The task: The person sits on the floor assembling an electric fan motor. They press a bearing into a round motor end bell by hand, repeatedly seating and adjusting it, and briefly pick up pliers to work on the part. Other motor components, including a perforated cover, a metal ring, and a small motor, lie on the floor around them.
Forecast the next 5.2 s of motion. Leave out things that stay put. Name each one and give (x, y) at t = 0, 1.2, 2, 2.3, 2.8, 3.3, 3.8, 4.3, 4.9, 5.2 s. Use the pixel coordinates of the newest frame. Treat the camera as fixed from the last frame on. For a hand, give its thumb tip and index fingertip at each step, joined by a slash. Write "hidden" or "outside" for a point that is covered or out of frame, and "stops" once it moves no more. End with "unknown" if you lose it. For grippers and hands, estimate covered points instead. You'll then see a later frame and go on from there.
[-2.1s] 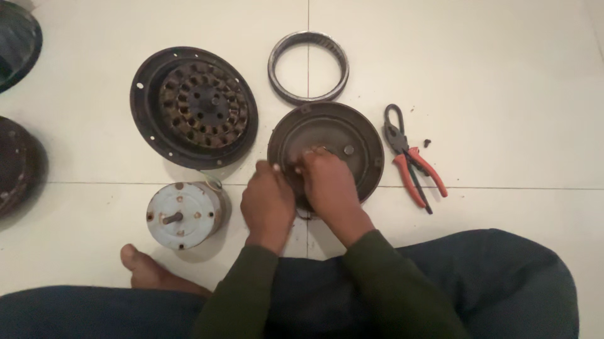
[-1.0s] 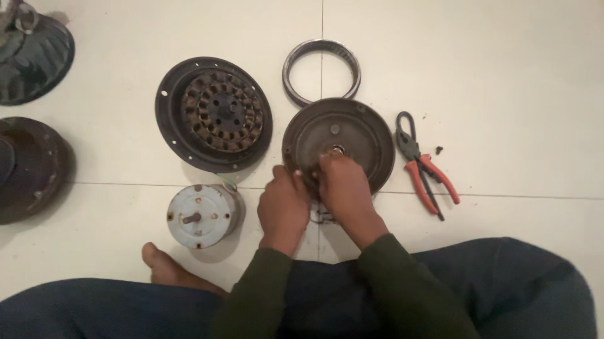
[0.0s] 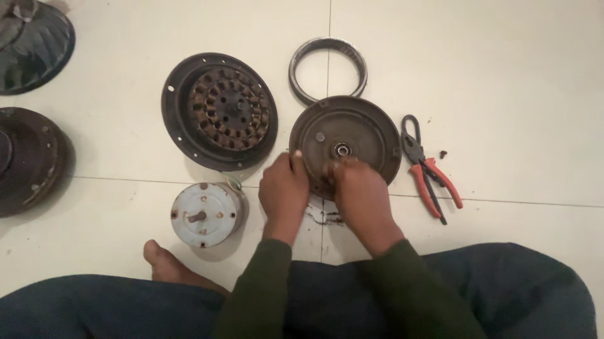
left hand: (300, 153)/(295, 168) (305, 165)/(294, 172) (304, 167)/(295, 176) (308, 175)/(301, 183) (302, 161)/(297, 167) (295, 161)/(286, 147) (295, 167)/(283, 149) (304, 170)/(296, 180) (293, 159)/(288, 170) (292, 161)/(286, 166)
right hand: (331, 178)/(327, 179) (333, 165)/(328, 164) (330, 169)/(323, 165) (324, 164)/(323, 160) (323, 169)/(325, 169) (333, 168)/(323, 161) (321, 165)/(317, 160) (321, 170)/(322, 168) (328, 182)/(324, 180) (322, 174)/(316, 169)

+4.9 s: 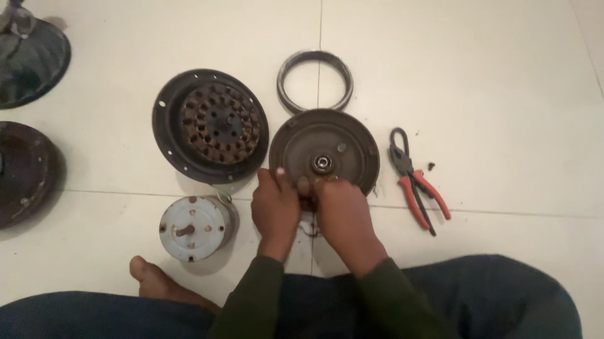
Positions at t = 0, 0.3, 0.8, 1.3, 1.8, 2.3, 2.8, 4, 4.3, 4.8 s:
round dark motor end bell with center bearing: (324, 161) (324, 161) (328, 166) (334, 186) (346, 181) (349, 177) (349, 178) (354, 174) stops
left hand: (283, 173)/(279, 183) (282, 175)/(276, 179) (277, 168)/(259, 157) (283, 175)/(279, 178) (298, 167)/(296, 163) (296, 165)/(290, 164) (299, 176)/(281, 202) (306, 202)/(290, 223) (307, 156)/(294, 163) (305, 161)/(299, 183)
right hand: (317, 195)/(313, 193) (311, 187)/(306, 183) (319, 200)/(319, 196) (319, 211)/(309, 199) (322, 210)/(322, 207) (322, 199)/(320, 197) (322, 196)/(321, 192) (325, 186)/(324, 185) (324, 191)/(319, 185) (330, 189)/(325, 181)

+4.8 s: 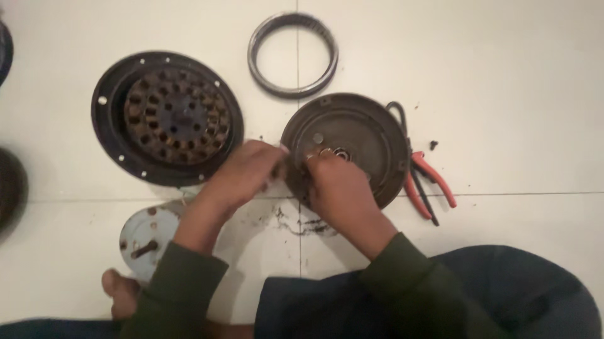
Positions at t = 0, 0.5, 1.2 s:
round dark motor end bell with center bearing: (344, 154) (346, 169) (345, 163)
left hand: (286, 149)/(283, 173) (297, 195)/(288, 213) (287, 166)/(273, 193)
right hand: (317, 178)/(312, 170) (307, 187)/(306, 177) (307, 179)/(305, 170)

